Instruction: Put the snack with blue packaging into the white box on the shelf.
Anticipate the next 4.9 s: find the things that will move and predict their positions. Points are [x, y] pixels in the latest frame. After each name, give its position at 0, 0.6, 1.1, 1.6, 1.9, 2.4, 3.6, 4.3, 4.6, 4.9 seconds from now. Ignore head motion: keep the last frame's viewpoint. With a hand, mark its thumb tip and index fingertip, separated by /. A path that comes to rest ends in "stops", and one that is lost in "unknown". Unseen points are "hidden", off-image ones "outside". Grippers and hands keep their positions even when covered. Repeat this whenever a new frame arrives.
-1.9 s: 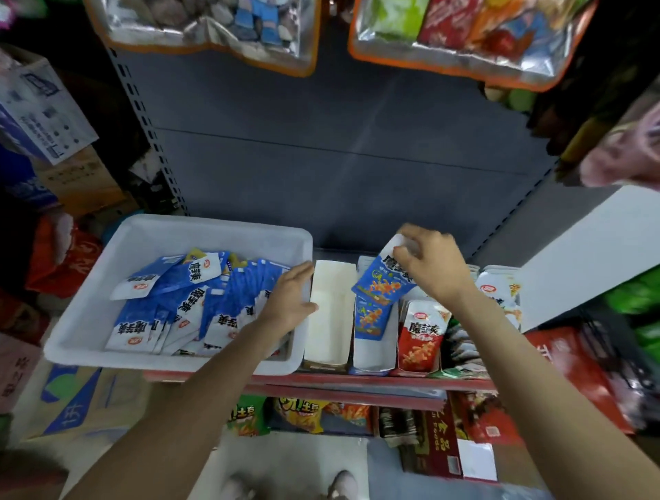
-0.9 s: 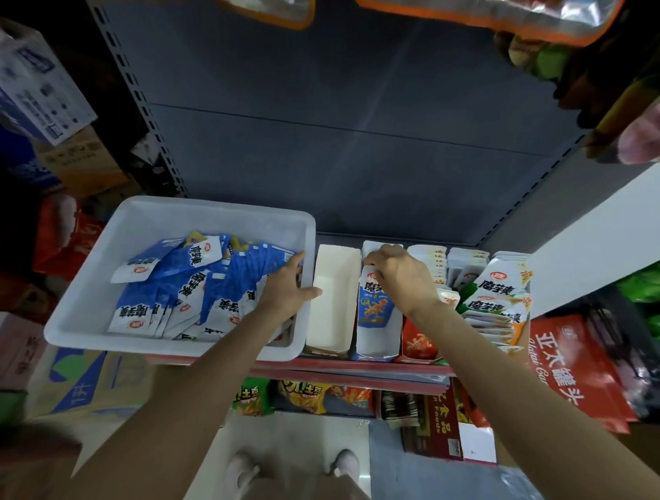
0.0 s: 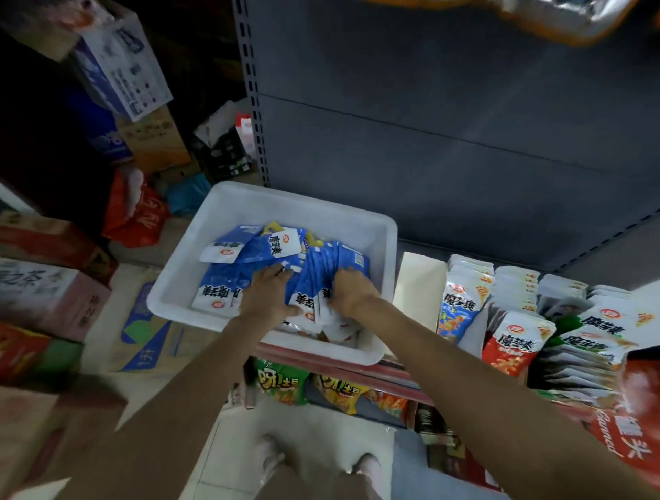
blue and white snack packet: [352, 270] [422, 253] [530, 300] [473, 325] [469, 322] [469, 322] [469, 322] hidden hidden hidden
blue and white snack packet: hidden hidden hidden hidden hidden [351, 261] [450, 271] [461, 323] [457, 327] [463, 318]
left hand: [302, 307]/[288, 263] [373, 258]/[376, 241] [432, 286]/[434, 247] [424, 286]/[431, 247] [421, 280]/[424, 241] [307, 301]/[304, 253] [421, 277]/[417, 274] [433, 283]/[433, 247] [430, 275]/[435, 240] [346, 271]/[348, 244]
right hand: [335, 290]/[338, 277] [464, 228]/[454, 236] [529, 258]/[523, 265] [471, 292]/[450, 278] [458, 308]/[446, 282] [341, 281]/[343, 243] [474, 248]/[483, 251] [474, 289]/[462, 283] [463, 291]/[454, 274] [392, 282]/[384, 258]

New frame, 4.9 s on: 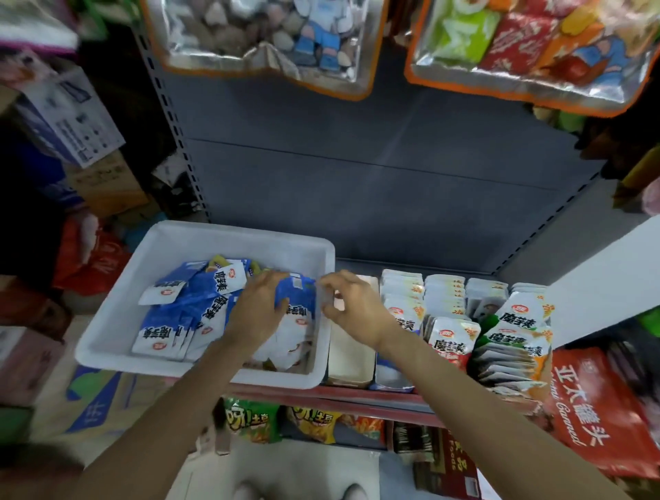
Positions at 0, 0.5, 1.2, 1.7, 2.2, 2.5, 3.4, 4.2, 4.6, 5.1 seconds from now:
blue and white snack packet: [299, 304] [299, 304] [282, 301] [371, 282] [406, 321] [399, 340] [393, 335] [393, 335] [393, 335] hidden
blue and white snack packet: hidden hidden hidden hidden [295, 299] [295, 299] [295, 299] [282, 289] [385, 289] [402, 341]
left hand: [285, 297]/[285, 270] [251, 339]/[236, 287] [251, 323]/[240, 287] [350, 289]/[341, 289] [367, 304]/[362, 263] [367, 302]/[363, 264] [244, 320]/[238, 278] [270, 290]/[269, 286] [364, 305]/[355, 285] [374, 320]/[369, 266]
right hand: [324, 302]/[316, 280] [287, 323]/[282, 303] [275, 312]/[282, 317] [386, 268]/[388, 267] [411, 295]/[406, 288] [407, 312]/[389, 293] [283, 342]/[288, 290] [300, 274]/[293, 282] [406, 275]/[407, 272] [408, 313]/[400, 306]

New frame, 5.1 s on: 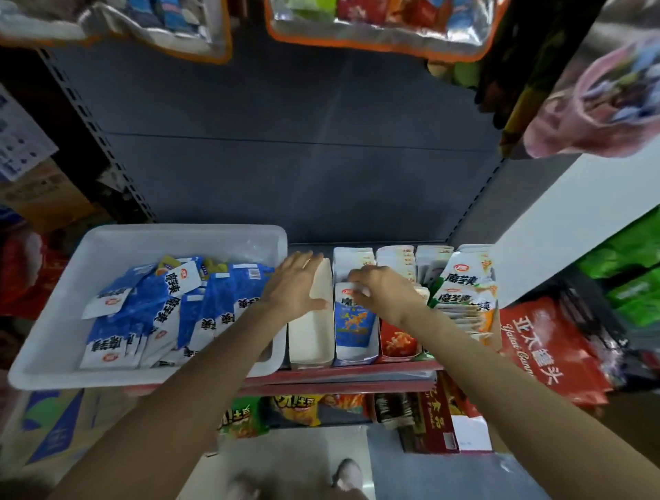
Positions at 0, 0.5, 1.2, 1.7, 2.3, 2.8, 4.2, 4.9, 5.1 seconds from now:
blue and white snack packet: [247, 290] [247, 290] [247, 290] [229, 293] [320, 259] [362, 282] [344, 322] stops
blue and white snack packet: hidden hidden hidden hidden hidden [236, 299] [236, 299] [232, 291] [253, 282]
left hand: [328, 299]/[318, 247] [264, 279]/[264, 256] [210, 333]/[185, 283] [210, 329]/[187, 281] [309, 263]/[303, 258] [331, 302]/[314, 244] [200, 332]/[177, 285] [206, 302]/[202, 269] [227, 288]/[224, 273]
right hand: [357, 286]/[350, 281] [315, 297]/[302, 283] [234, 314]/[232, 299] [223, 296]/[218, 296] [320, 243]/[325, 247] [362, 258]/[372, 258] [232, 334]/[228, 284] [244, 281]/[235, 287] [272, 261]/[264, 265]

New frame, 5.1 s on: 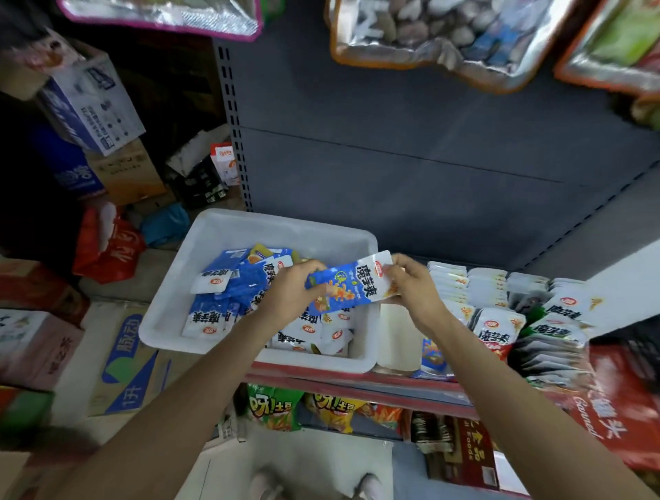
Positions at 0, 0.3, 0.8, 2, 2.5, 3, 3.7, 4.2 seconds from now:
blue and white snack packet: [352, 282] [415, 280] [450, 329] [444, 337] [444, 337] [444, 337] [444, 337] hidden
blue and white snack packet: hidden hidden hidden hidden [335, 274] [381, 259] [459, 306] [446, 338]
left hand: [333, 285]/[328, 271] [391, 293]/[382, 282] [409, 300]/[401, 260] [295, 320]/[278, 273] [309, 298]/[303, 256] [356, 276]/[364, 246] [446, 297]/[444, 293] [434, 307]/[432, 302]
right hand: [382, 267]/[377, 269] [443, 266]/[448, 266] [457, 301]/[453, 293] [331, 318]/[327, 290] [345, 267]/[344, 271] [392, 256]/[391, 252] [478, 285]/[463, 277] [452, 308]/[444, 304]

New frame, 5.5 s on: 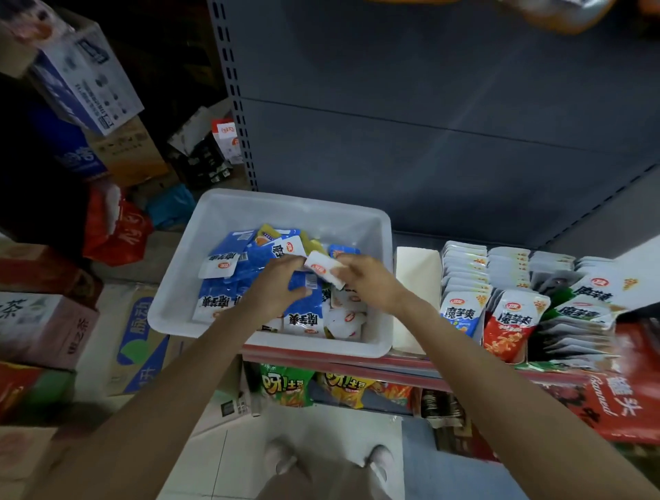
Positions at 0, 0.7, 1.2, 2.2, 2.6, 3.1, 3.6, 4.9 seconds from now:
blue and white snack packet: [323, 269] [522, 239] [514, 243] [479, 266] [468, 274] stops
blue and white snack packet: hidden [307, 299] [307, 299] [307, 299] [307, 299] [307, 299] [311, 289] [511, 227]
left hand: [312, 286]/[307, 261] [447, 276]/[440, 252] [450, 291]/[449, 271] [374, 276]/[377, 269] [303, 325]/[308, 276] [301, 318]/[312, 266] [306, 278]/[310, 269] [450, 272]/[452, 261]
right hand: [334, 269]/[326, 274] [527, 232]/[544, 223] [528, 230]/[534, 224] [420, 268]/[403, 256] [330, 299]/[333, 271] [319, 335]/[316, 278] [320, 305]/[317, 268] [533, 219]/[519, 228]

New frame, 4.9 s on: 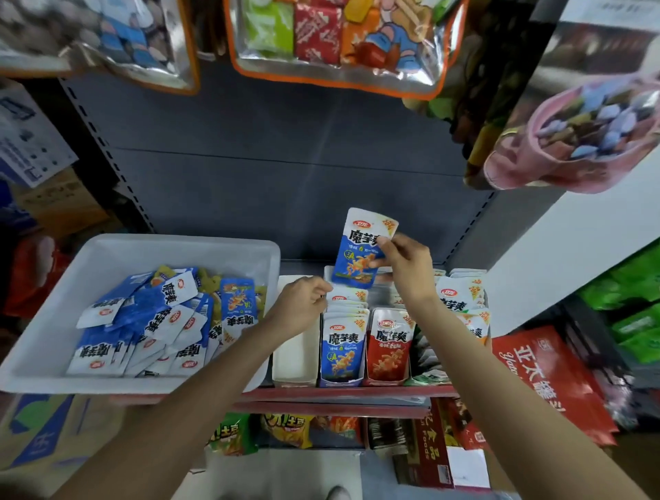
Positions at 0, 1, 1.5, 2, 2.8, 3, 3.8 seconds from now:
blue and white snack packet: [363, 247] [339, 286] [340, 286] [340, 286] hidden hidden hidden
blue and white snack packet: [238, 306] [238, 306] [238, 306] [226, 295] [297, 273] [349, 246] [353, 263]
left hand: [322, 294]/[328, 283] [314, 291]/[319, 281] [197, 329]/[184, 290] [178, 319]/[177, 287] [275, 265]/[272, 264] [293, 274]/[307, 265] [322, 288]/[327, 284]
right hand: [381, 238]/[375, 248] [348, 273]/[344, 270] [225, 324]/[228, 301] [217, 309]/[221, 308] [307, 251]/[310, 252] [368, 233]/[373, 238] [367, 257]/[370, 256]

